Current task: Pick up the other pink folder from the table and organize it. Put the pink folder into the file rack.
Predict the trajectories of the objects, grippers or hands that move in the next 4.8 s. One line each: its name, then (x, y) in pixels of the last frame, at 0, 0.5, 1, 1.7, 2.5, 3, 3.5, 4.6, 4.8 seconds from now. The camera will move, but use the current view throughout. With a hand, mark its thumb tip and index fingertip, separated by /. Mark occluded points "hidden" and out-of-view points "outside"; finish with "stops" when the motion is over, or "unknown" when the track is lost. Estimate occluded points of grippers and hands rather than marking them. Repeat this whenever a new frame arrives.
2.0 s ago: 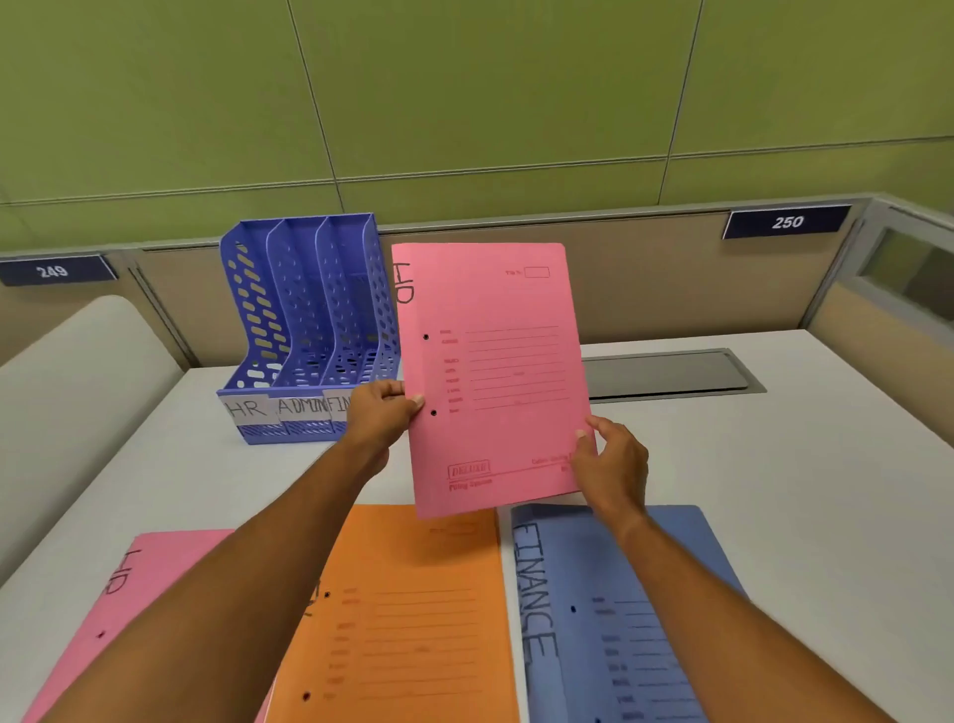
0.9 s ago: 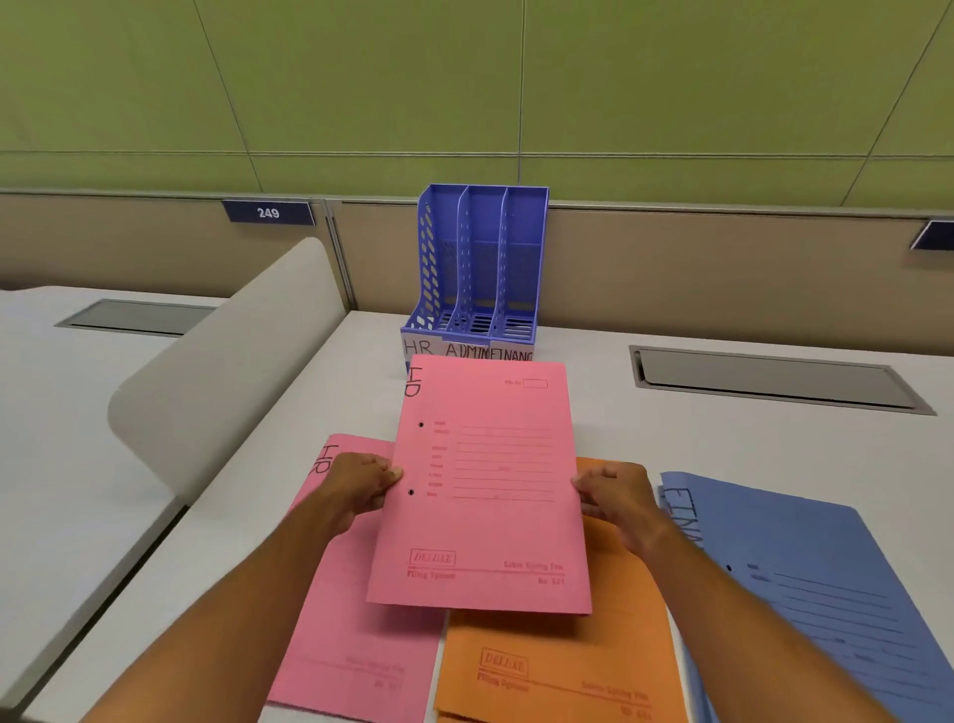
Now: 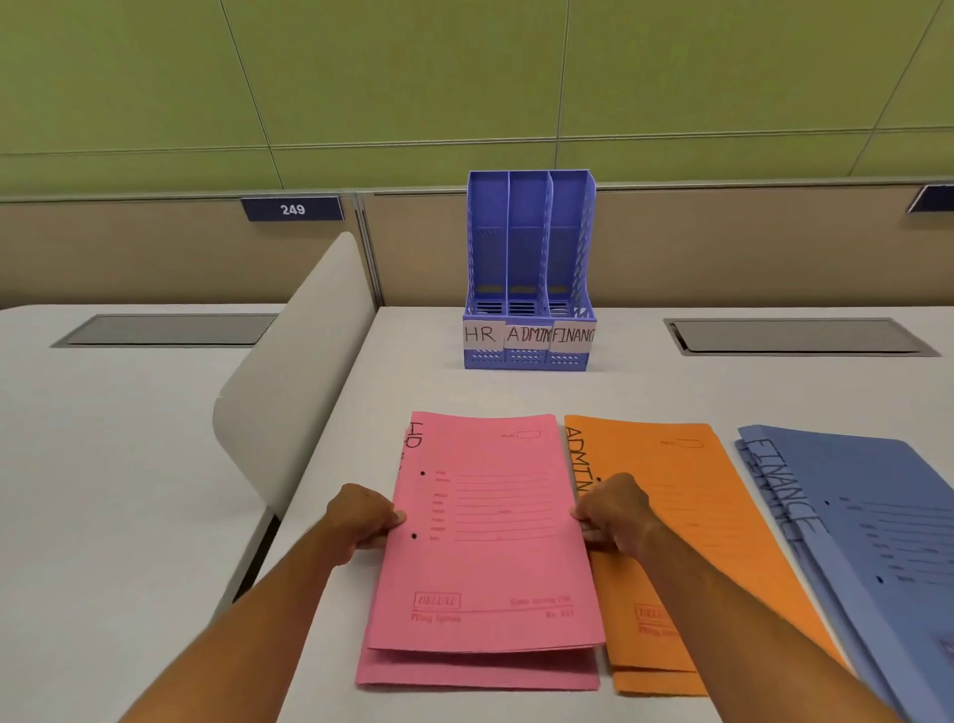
pink HR folder: (486, 522) (480, 547) (480, 547) (480, 547) (472, 491) (436, 340) (415, 207) (472, 163) (471, 174)
left hand: (398, 522)/(390, 523) (391, 543)/(378, 544) (424, 514)/(393, 461) (426, 513)/(392, 492) (397, 446)/(392, 442) (381, 328)/(370, 328) (386, 239)/(371, 236) (472, 215)/(456, 207) (473, 228)/(457, 218)
right hand: (581, 521)/(578, 512) (578, 548)/(579, 537) (528, 507)/(552, 487) (514, 495)/(547, 445) (515, 408)/(541, 369) (496, 253)/(506, 221) (482, 118)/(482, 98) (507, 82)/(501, 64) (503, 97)/(496, 80)

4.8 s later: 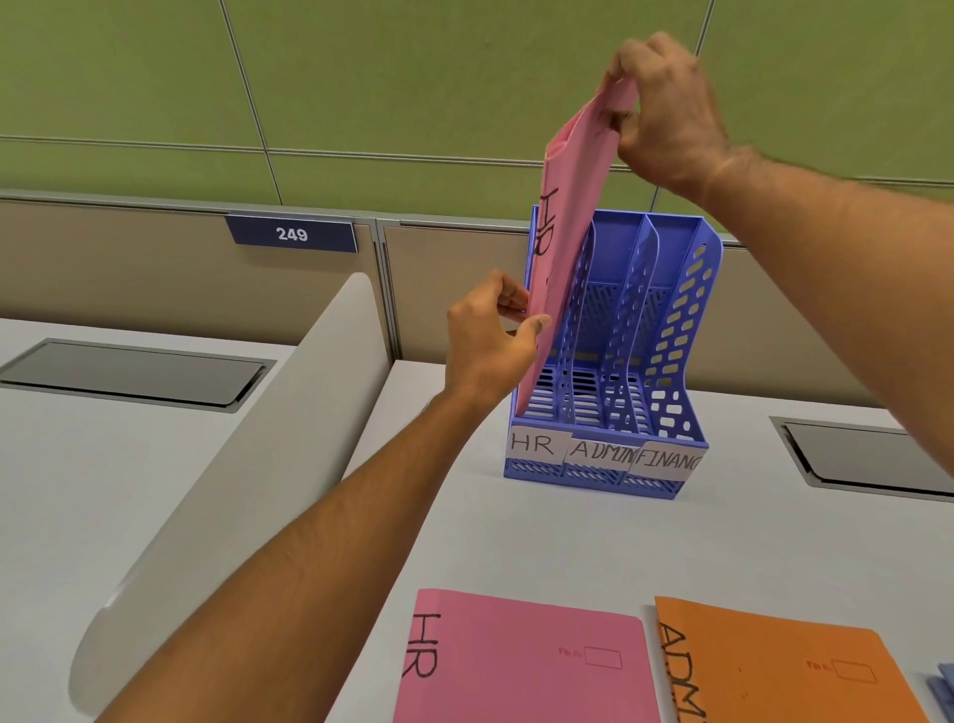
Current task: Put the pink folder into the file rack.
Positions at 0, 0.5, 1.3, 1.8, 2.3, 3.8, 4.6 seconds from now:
pink HR folder: (566, 241) (546, 308) (575, 309) stops
pink HR folder: (528, 671) (528, 671) (528, 671) (528, 671) (528, 671) (550, 672) (400, 479)
left hand: (551, 316)/(528, 301) (541, 345)/(519, 326) (537, 468)/(483, 359) (499, 663)/(435, 539) outside/(393, 697) (426, 516)/(423, 508) (348, 406)/(318, 385)
right hand: (621, 112)/(613, 83) (559, 234)/(555, 212) (560, 433)/(609, 346) (543, 641)/(602, 528) outside/(572, 660) (611, 439)/(653, 358) (577, 176)/(548, 166)

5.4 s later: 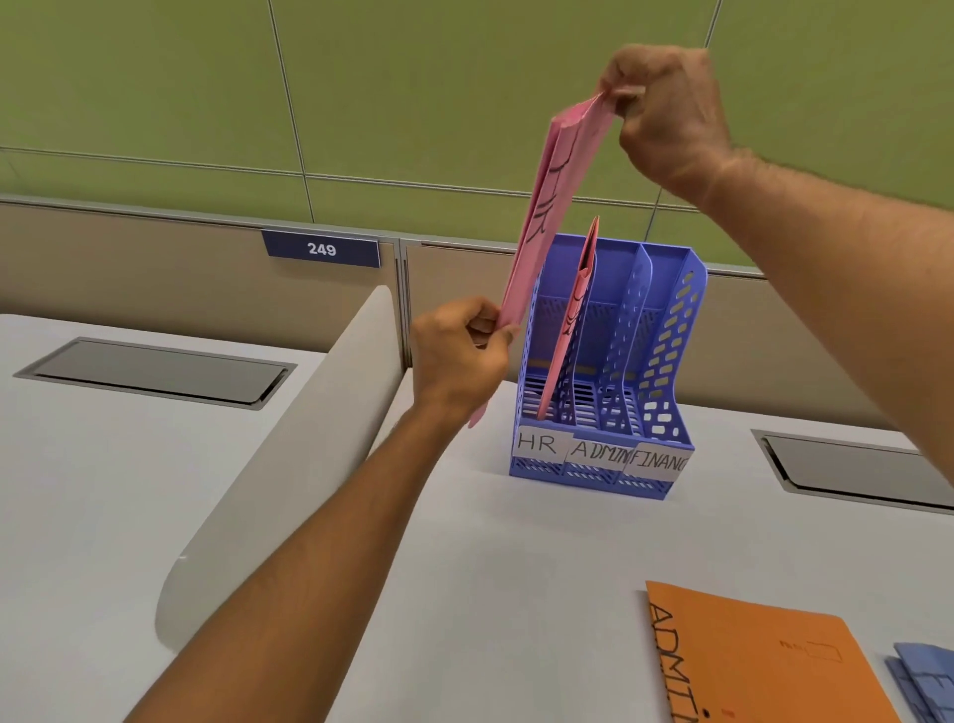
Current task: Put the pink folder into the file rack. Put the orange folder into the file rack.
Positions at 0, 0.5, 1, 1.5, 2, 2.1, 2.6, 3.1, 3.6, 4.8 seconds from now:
pink HR folder: (537, 246) (543, 214) (570, 234) (572, 271) (558, 323) (556, 325) (563, 322) stops
left hand: (520, 323)/(501, 317) (508, 288)/(489, 281) (549, 307)/(536, 305) (568, 319)/(556, 316) (561, 357)/(538, 330) (559, 359)/(527, 312) (562, 360)/(516, 280) (613, 427)/(565, 319) (704, 590)/(643, 463) outside
right hand: (639, 96)/(605, 84) (649, 49)/(631, 45) (646, 93)/(622, 78) (621, 156)/(605, 138) (600, 238)/(590, 234) (594, 250)/(583, 245) (585, 269)/(608, 221) (632, 392)/(697, 316) (746, 567)/(820, 489) outside

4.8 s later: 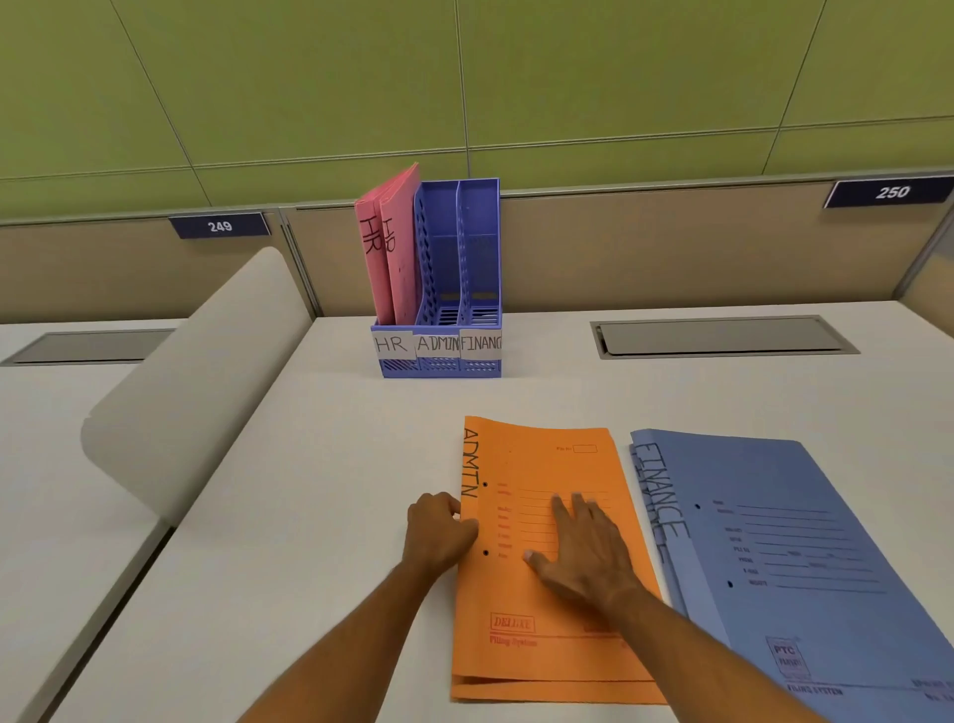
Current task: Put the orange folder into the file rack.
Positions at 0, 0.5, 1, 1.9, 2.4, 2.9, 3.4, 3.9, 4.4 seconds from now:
orange ADMIN folder: (549, 544) (550, 535) (536, 472) (436, 304) (386, 234) (394, 184) (413, 183) (421, 198) (425, 238)
left hand: (476, 522)/(469, 524) (472, 517)/(468, 510) (451, 465)/(447, 459) (362, 331)/(356, 332) (333, 288)/(320, 287) (375, 272)/(364, 269) (397, 254)/(384, 247) (408, 268)/(395, 259) (407, 274)/(394, 263)
right hand: (525, 548)/(558, 490) (525, 541)/(559, 480) (528, 467)/(564, 406) (499, 220)/(514, 167) (434, 119)/(428, 108) (416, 90)/(410, 79) (440, 95)/(443, 103) (440, 116)/(436, 116) (431, 172)/(425, 160)

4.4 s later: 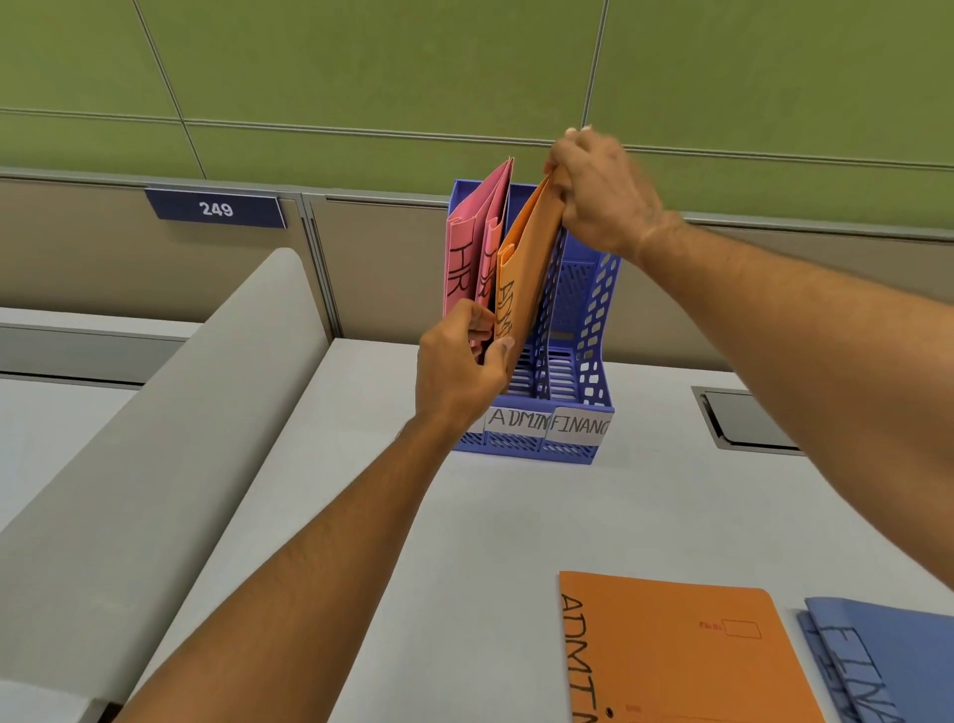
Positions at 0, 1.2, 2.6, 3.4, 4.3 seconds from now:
orange ADMIN folder: (686, 656) (686, 656) (686, 656) (670, 691) (590, 418)
left hand: (511, 339)/(494, 320) (570, 489)/(510, 376) outside (601, 698)/(591, 680) (507, 435)/(504, 437)
right hand: (564, 184)/(553, 163) (589, 436)/(643, 342) outside/(710, 707) outside/(722, 624) (729, 304)/(752, 227)

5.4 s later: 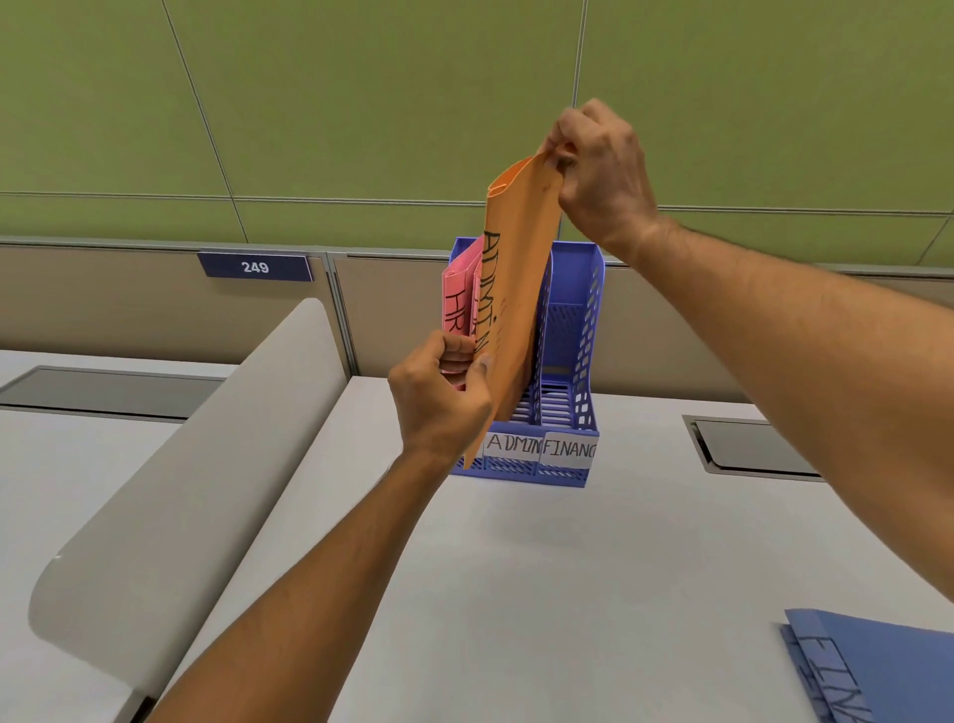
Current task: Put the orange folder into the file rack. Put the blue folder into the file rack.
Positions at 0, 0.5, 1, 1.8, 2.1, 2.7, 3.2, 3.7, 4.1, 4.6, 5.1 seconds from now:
orange ADMIN folder: (514, 291) (524, 264) (517, 303) (522, 322) stops
blue FINANCE folder: (879, 671) (879, 671) (879, 671) (879, 671) (879, 671) (879, 671) (879, 671) (879, 671) (879, 671) outside (887, 618)
left hand: (490, 354)/(473, 346) (504, 316)/(492, 309) (506, 349)/(492, 340) (514, 368)/(471, 294) (528, 376)/(476, 287) (670, 484)/(615, 371) outside/(783, 586) outside/(825, 712) outside outside (924, 656)/(897, 640)
right hand: (575, 148)/(556, 146) (573, 132)/(556, 126) (555, 206)/(539, 202) (526, 290)/(540, 240) (543, 332)/(575, 262) (702, 467)/(762, 391) (916, 675)/outside outside outside outside outside

